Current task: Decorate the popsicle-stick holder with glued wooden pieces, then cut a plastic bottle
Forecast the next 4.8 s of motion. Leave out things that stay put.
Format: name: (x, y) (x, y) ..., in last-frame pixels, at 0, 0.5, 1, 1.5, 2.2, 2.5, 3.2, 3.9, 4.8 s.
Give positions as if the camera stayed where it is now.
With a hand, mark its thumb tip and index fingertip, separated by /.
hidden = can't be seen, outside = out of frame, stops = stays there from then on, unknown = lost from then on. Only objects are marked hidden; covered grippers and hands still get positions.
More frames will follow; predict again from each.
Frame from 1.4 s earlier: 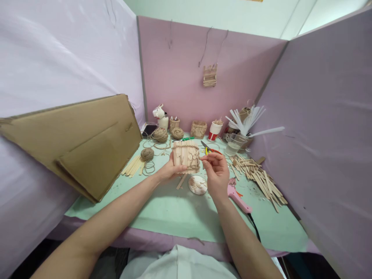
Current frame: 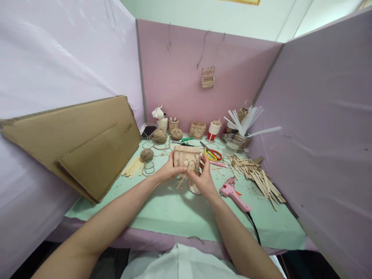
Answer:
decorated popsicle-stick holder: (187, 160) (187, 159) (186, 160) (184, 157) (179, 153) stops
bundle of popsicle sticks: hidden (220, 170) (220, 170) (220, 170) (220, 170) (217, 171) (216, 171) (214, 167) (217, 144)
left hand: (188, 169)/(180, 149) (184, 167)/(183, 151) (184, 164)/(182, 151) (175, 154)/(183, 153) (169, 147)/(180, 149) (168, 146)/(178, 148) (167, 147)/(177, 148) (168, 148)/(177, 150) (170, 149)/(177, 152)
right hand: (187, 170)/(203, 152) (190, 169)/(202, 151) (189, 169)/(201, 152) (187, 168)/(200, 150) (228, 182)/(225, 169) (221, 187)/(212, 166) (217, 178)/(208, 165) (216, 175)/(210, 167) (218, 153)/(214, 146)

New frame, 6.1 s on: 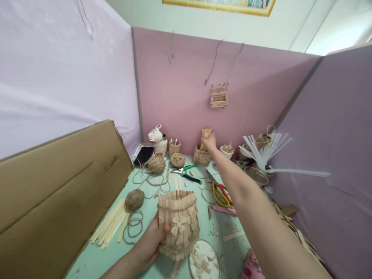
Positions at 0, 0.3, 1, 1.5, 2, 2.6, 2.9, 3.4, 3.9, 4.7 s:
decorated popsicle-stick holder: (178, 224) (178, 224) (178, 224) (178, 222) (178, 216) (176, 215) (175, 214) (175, 215) (176, 213) (183, 220)
bundle of popsicle sticks: (206, 136) (206, 137) (205, 143) stops
single popsicle stick: (234, 235) (234, 235) (234, 235) (234, 235) (234, 235) (236, 227) (225, 144) (210, 140) hidden hidden
left hand: (168, 222)/(176, 205) (167, 222)/(176, 204) (168, 221)/(174, 204) (170, 222)/(174, 203) (170, 217)/(176, 203) (169, 212)/(174, 200) (167, 210)/(171, 200) (167, 210)/(171, 200) (169, 210)/(174, 201) (183, 241)/(179, 205)
right hand: (203, 138)/(208, 131) (202, 139)/(207, 132) (202, 141)/(208, 135) (203, 138)/(211, 130) (229, 211)/(228, 214) (237, 224)/(238, 229) (228, 143)/(226, 143) (212, 141)/(211, 140) (208, 177)/(206, 168) (189, 242)/(205, 203)

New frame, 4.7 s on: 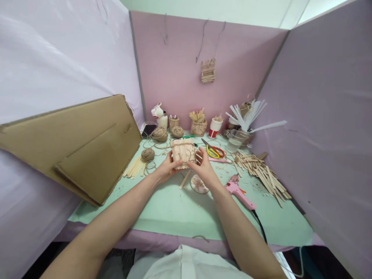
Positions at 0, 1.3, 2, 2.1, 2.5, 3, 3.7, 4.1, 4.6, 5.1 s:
decorated popsicle-stick holder: (183, 153) (184, 150) (185, 149) (186, 149) (188, 152) (187, 151) (179, 147) (183, 152) (188, 154) (194, 148)
left hand: (183, 160)/(179, 149) (177, 156)/(184, 151) (174, 150)/(180, 148) (177, 155)/(181, 148) (180, 157)/(184, 149) (176, 153)/(182, 150) (168, 150)/(176, 146) (175, 159)/(179, 149) (180, 163)/(183, 148) (175, 153)/(180, 148)
right hand: (187, 161)/(198, 146) (195, 159)/(192, 151) (195, 157)/(193, 151) (194, 157)/(195, 151) (190, 158)/(196, 151) (201, 152)/(197, 150) (193, 151)/(194, 146) (185, 157)/(193, 146) (191, 156)/(195, 147) (206, 148)/(196, 147)

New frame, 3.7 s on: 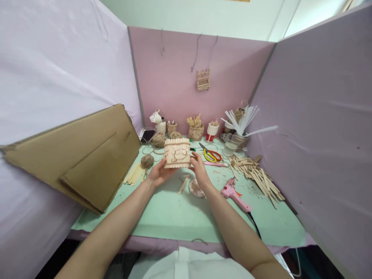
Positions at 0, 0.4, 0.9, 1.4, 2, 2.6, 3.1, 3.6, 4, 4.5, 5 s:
decorated popsicle-stick holder: (177, 153) (182, 159) (186, 160) (192, 154) (191, 159) (181, 155) (183, 158) (183, 159) (193, 151) (187, 155) (179, 158)
left hand: (168, 157)/(174, 153) (174, 166)/(178, 155) (179, 170)/(182, 155) (174, 160)/(179, 155) (182, 167)/(180, 155) (172, 157)/(180, 156) (177, 160)/(180, 157) (179, 164)/(180, 156) (170, 156)/(168, 156) (176, 163)/(177, 155) (166, 167)/(184, 162)
right hand: (191, 157)/(191, 152) (184, 163)/(191, 152) (189, 163)/(193, 153) (203, 154)/(194, 153) (194, 160)/(198, 154) (198, 159)/(193, 157) (190, 166)/(192, 156) (189, 166)/(194, 155) (202, 158)/(200, 154) (194, 165)/(196, 155) (191, 171)/(193, 152)

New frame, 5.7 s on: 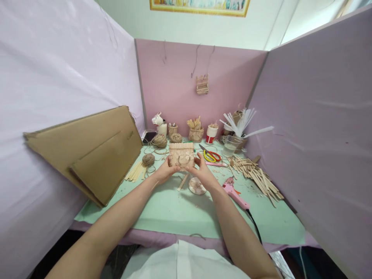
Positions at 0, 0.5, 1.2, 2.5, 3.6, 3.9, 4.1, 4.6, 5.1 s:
decorated popsicle-stick holder: (181, 156) (179, 155) (190, 144) (187, 155) (189, 153) (189, 153) (189, 153) (185, 153) (183, 156)
left hand: (182, 167)/(180, 153) (186, 170)/(169, 148) (172, 158)/(174, 159) (169, 156)/(169, 165) (176, 159)/(174, 160) (179, 162)/(175, 150) (183, 165)/(179, 150) (181, 163)/(177, 147) (183, 167)/(174, 146)
right hand: (186, 167)/(195, 151) (186, 164)/(177, 137) (192, 144)/(189, 127) (193, 161)/(183, 141) (213, 155)/(210, 159) (200, 158)/(201, 146) (198, 160)/(198, 146) (195, 165)/(195, 150) (201, 168)/(197, 159)

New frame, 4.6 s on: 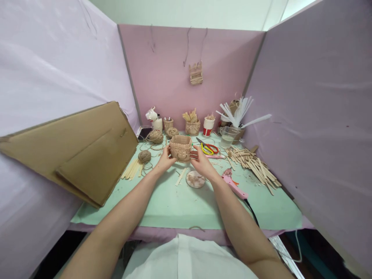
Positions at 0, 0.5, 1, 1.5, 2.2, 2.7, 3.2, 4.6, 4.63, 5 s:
left hand: (178, 158)/(173, 143) (180, 163)/(169, 141) (184, 161)/(183, 165) (192, 175)/(194, 175) (195, 171)/(196, 170) (194, 171)/(193, 170) (195, 170)/(194, 168) (192, 166)/(190, 166) (192, 166)/(190, 166) (190, 167)/(188, 168)
right hand: (192, 160)/(190, 144) (198, 162)/(193, 153) (210, 170)/(208, 172) (200, 176)/(195, 179) (199, 172)/(196, 173) (198, 169)/(196, 167) (198, 170)/(197, 165) (207, 175)/(205, 179) (207, 175)/(205, 179) (206, 178)/(205, 174)

